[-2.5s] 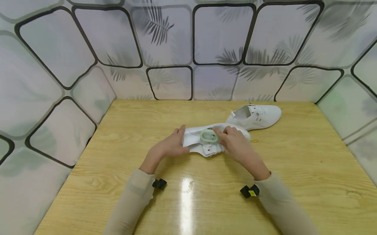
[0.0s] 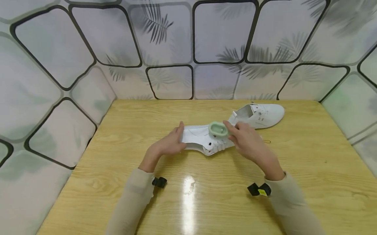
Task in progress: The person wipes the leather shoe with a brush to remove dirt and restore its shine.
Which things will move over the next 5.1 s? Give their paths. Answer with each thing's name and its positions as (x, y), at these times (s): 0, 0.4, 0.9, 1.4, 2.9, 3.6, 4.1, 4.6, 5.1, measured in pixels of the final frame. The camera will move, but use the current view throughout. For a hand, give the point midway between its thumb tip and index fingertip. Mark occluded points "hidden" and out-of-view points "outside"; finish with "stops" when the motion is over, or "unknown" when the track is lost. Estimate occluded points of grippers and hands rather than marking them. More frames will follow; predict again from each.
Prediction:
pale green shoe brush: (220, 135) (219, 131) (212, 134) (209, 138) (221, 138) (219, 133) (217, 135) (219, 133) (229, 129)

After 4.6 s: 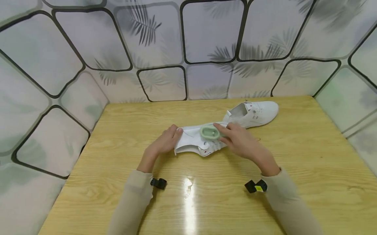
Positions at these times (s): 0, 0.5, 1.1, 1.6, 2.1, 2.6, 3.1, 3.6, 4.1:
pale green shoe brush: (213, 133) (223, 129) (231, 126) (222, 125) (220, 128) (216, 131) stops
left hand: (181, 131) (180, 135) (178, 137) stops
right hand: (220, 131) (226, 128) (233, 126) (228, 125) (228, 127) (224, 130) stops

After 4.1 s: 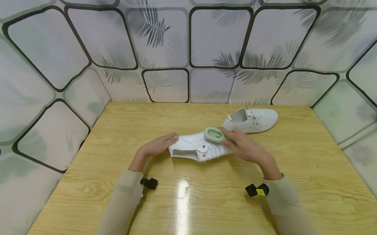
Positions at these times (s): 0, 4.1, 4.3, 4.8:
pale green shoe brush: (217, 136) hidden (230, 138) (240, 136)

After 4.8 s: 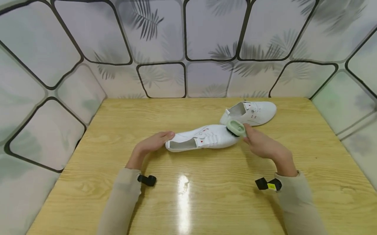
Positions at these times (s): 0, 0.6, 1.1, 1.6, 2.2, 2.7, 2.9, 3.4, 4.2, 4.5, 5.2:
white leather shoe: (203, 138) (201, 144) (203, 143) (203, 143) (203, 144) (203, 144) (203, 144) (203, 144) (191, 146) (171, 145) (141, 123)
pale green shoe brush: (239, 130) (232, 139) (236, 137) (245, 139) (260, 143) (252, 147) (252, 147) (252, 151) stops
left hand: (174, 133) (175, 135) (173, 132) (176, 144) (176, 145) (176, 146) (176, 145) (175, 145) (165, 151) (148, 159) (136, 146)
right hand: (238, 132) (235, 136) (238, 138) (246, 140) (257, 138) (251, 142) (251, 147) (248, 157) (223, 148) (201, 138) (143, 130)

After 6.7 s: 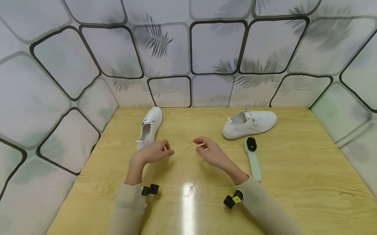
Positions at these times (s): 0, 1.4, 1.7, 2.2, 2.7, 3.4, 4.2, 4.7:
white leather shoe: (250, 124) (251, 123) (252, 123) (239, 123) (216, 130) (207, 140) (210, 134) (209, 133)
left hand: (170, 151) (230, 126) (230, 127) (218, 129) (193, 138) (181, 143) (185, 138) (185, 134)
right hand: (194, 144) (258, 145) (257, 154) (258, 154) (263, 153) (261, 152) (251, 156) (250, 156)

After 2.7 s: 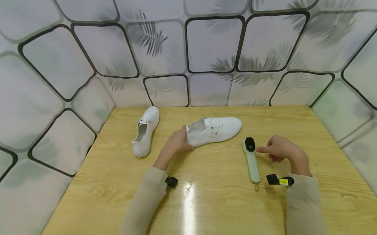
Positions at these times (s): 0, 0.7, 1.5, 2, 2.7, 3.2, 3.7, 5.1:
white leather shoe: (213, 131) (203, 141) (206, 135) (205, 134) stops
pale green shoe brush: (252, 160) (252, 160) (252, 157) (250, 155) (245, 126) (184, 132) (190, 133) (192, 130)
left hand: (191, 138) (178, 143) (182, 138) (181, 134) (178, 131) (180, 132) stops
right hand: (261, 154) (260, 153) (249, 157) (249, 157) (240, 126) (187, 132) (188, 134) (195, 132)

